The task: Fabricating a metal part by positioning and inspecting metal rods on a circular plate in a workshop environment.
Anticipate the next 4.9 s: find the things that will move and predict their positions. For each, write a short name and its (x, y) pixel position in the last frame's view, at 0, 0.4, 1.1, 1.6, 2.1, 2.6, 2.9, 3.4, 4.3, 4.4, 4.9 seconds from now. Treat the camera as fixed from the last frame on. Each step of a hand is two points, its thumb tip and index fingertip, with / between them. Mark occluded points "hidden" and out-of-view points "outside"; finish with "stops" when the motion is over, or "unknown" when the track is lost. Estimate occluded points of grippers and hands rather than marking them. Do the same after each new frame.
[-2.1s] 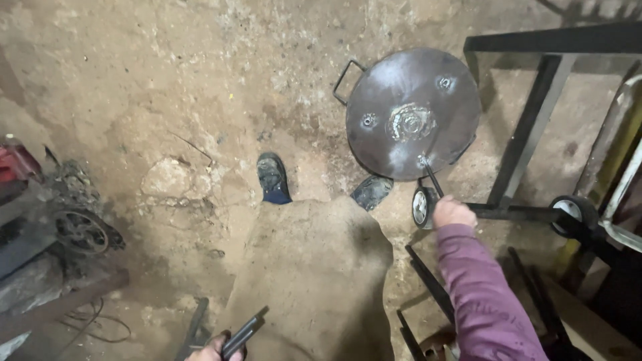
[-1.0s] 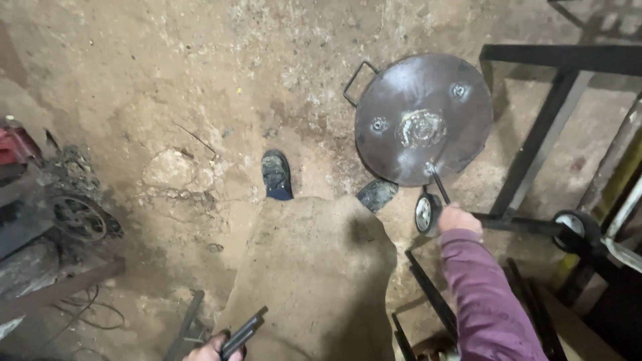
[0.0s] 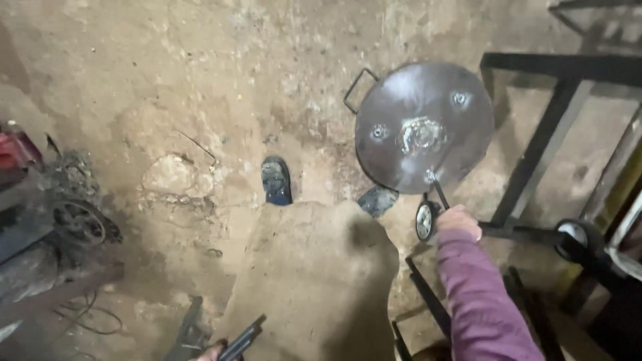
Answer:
dark metal rod: (442, 198) (443, 190) (439, 193) (439, 191) (438, 198) (459, 206) (466, 201) stops
dark metal rod: (244, 344) (246, 337) (246, 349) (242, 341) (246, 352) (275, 292) (295, 292) (299, 330) (501, 115) (500, 118) (507, 112)
dark metal rod: (238, 341) (239, 335) (239, 347) (235, 338) (239, 349) (266, 284) (283, 275) (248, 267) (270, 250) stops
left hand: (238, 341)/(228, 325) (236, 340)/(228, 331) (231, 346)/(225, 341) (235, 356)/(230, 346) (229, 355)/(224, 350) (265, 299)/(263, 301) (302, 274)/(301, 276) (267, 263)/(275, 268) (271, 257)/(265, 275) stops
right hand: (447, 199)/(451, 207) (444, 204)/(452, 208) (439, 203)/(454, 209) (437, 212)/(449, 216) (440, 210)/(450, 213) (435, 223)/(458, 225) (287, 328)/(286, 307) (372, 329)/(390, 315) (510, 129)/(515, 139) (511, 132)/(515, 142) (531, 124)/(529, 131)

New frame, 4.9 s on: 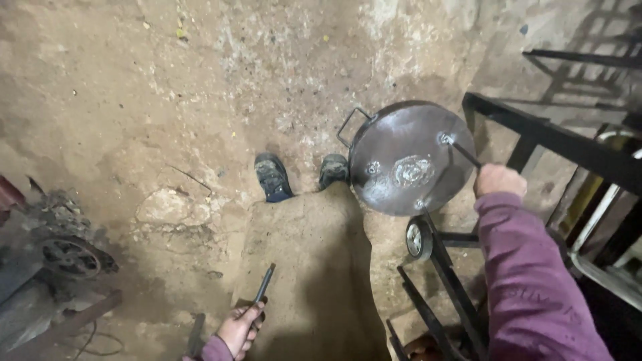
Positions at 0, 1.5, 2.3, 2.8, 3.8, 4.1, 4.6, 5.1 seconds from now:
right hand: (489, 170)/(488, 174) (484, 159)/(488, 163) (488, 164)/(498, 165) (494, 162)/(500, 165) (489, 160)/(497, 161) (494, 164)/(499, 159) (490, 162)/(497, 164) (488, 157)/(497, 163)

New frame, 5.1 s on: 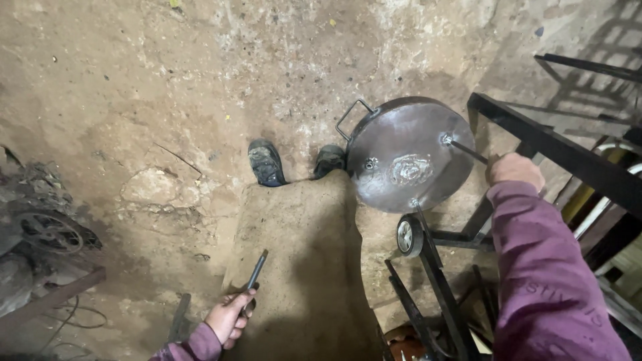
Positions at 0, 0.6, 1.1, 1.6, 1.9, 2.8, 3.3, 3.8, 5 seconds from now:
dark metal rod: (472, 154) (470, 151) (469, 151) (472, 151) (474, 153) (474, 151) (478, 153) (486, 156) (486, 156)
dark metal rod: (248, 288) (247, 286) (248, 290) (249, 290) (248, 294) (251, 293) (264, 293) (330, 280) (380, 189)
left hand: (249, 292)/(248, 305) (249, 292)/(245, 308) (251, 292)/(246, 308) (252, 292)/(248, 308) (252, 291)/(246, 313) (254, 295)/(247, 315) (268, 292)/(268, 310) (300, 322)/(288, 275) (259, 318)/(233, 275)
right hand: (495, 159)/(502, 166) (489, 163)/(500, 163) (494, 169)/(499, 164) (496, 168)/(501, 165) (499, 163)/(507, 164) (489, 163)/(497, 163) (483, 163)/(514, 159) (358, 293)/(360, 293) (386, 198)/(391, 201)

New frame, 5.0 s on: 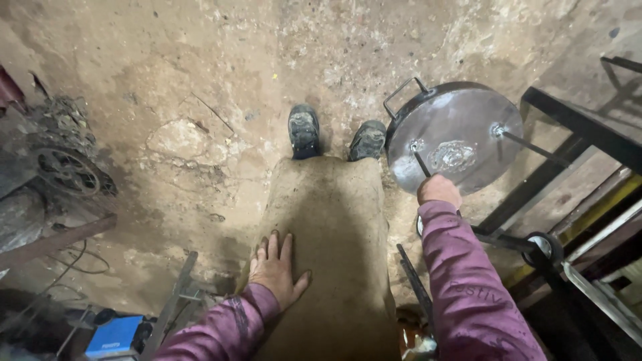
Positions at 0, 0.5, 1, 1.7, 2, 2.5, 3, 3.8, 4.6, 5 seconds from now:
dark metal rod: (425, 170) (423, 155) (425, 172) (417, 166) (412, 167) (417, 167) stops
right hand: (431, 179)/(433, 183) (431, 163)/(436, 165) (431, 180)/(445, 187) (415, 176)/(424, 185) (407, 176)/(418, 190) (416, 177)/(426, 185) (411, 179)/(424, 184) (411, 182)/(421, 189) (415, 175)/(414, 189) (420, 180)/(425, 193)

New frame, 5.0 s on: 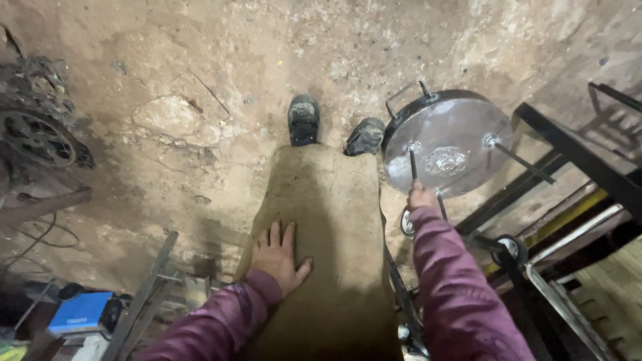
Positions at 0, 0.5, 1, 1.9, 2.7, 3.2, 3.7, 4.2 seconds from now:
dark metal rod: (414, 169) (420, 173) (424, 178) (420, 178) (418, 176) (415, 175) (416, 167) (421, 171)
right hand: (412, 183)/(415, 196) (419, 186)/(425, 194) (424, 194)/(432, 198) (421, 200)/(428, 203) (422, 187)/(421, 197) (410, 189)/(421, 201) (411, 184)/(422, 187) (419, 182)/(424, 184)

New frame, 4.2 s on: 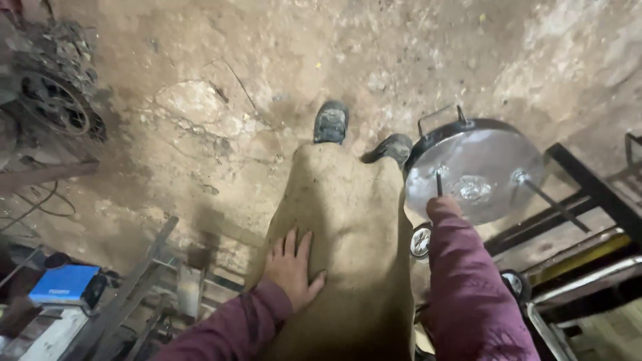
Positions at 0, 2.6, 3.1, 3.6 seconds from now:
left hand: (323, 275)/(307, 229) outside/(33, 353) outside outside

